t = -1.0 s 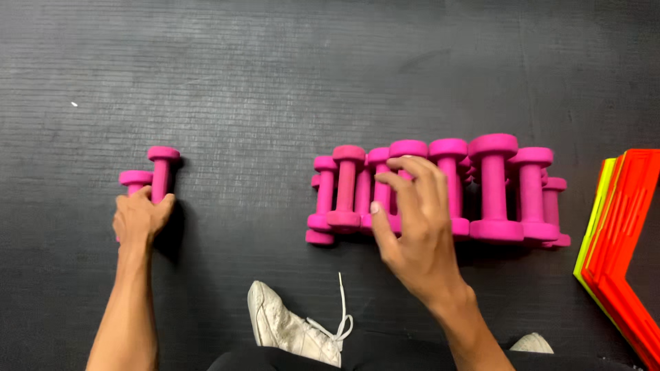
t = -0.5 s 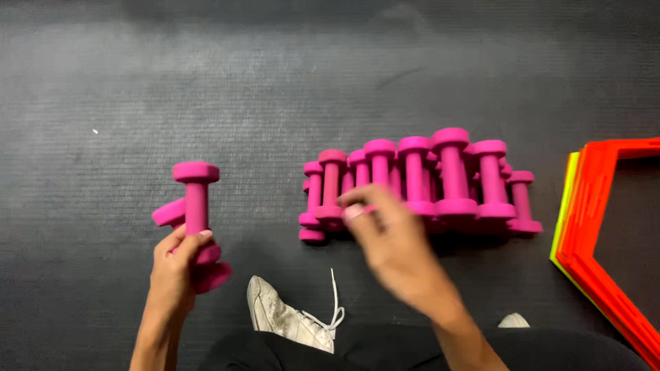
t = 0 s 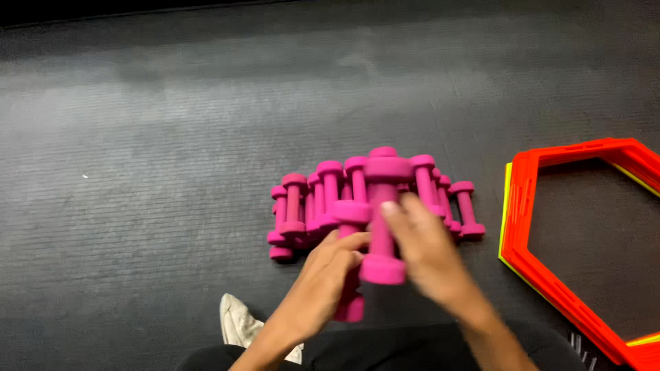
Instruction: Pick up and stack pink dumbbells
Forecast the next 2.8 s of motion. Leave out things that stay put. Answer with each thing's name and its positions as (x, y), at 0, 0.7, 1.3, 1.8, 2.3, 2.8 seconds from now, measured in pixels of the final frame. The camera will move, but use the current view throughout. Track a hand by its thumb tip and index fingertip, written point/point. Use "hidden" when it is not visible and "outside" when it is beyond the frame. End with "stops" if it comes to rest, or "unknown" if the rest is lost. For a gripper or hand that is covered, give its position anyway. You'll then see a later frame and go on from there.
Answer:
pink dumbbell: (384, 222) (471, 203) (473, 209) (470, 205) (476, 195) (476, 195)
pink dumbbell: (350, 260) (288, 212) (275, 219) (283, 224) (330, 223) (472, 206)
left hand: (355, 256)/(386, 238) (287, 208)/(274, 193) (275, 213)/(264, 203) (280, 217)/(274, 206) (333, 216)/(332, 210) (482, 223)/(488, 194)
right hand: (385, 208)/(386, 224) (467, 192)/(472, 206) (468, 201)/(475, 214) (462, 201)/(466, 204) (399, 247)/(384, 236) (463, 199)/(444, 182)

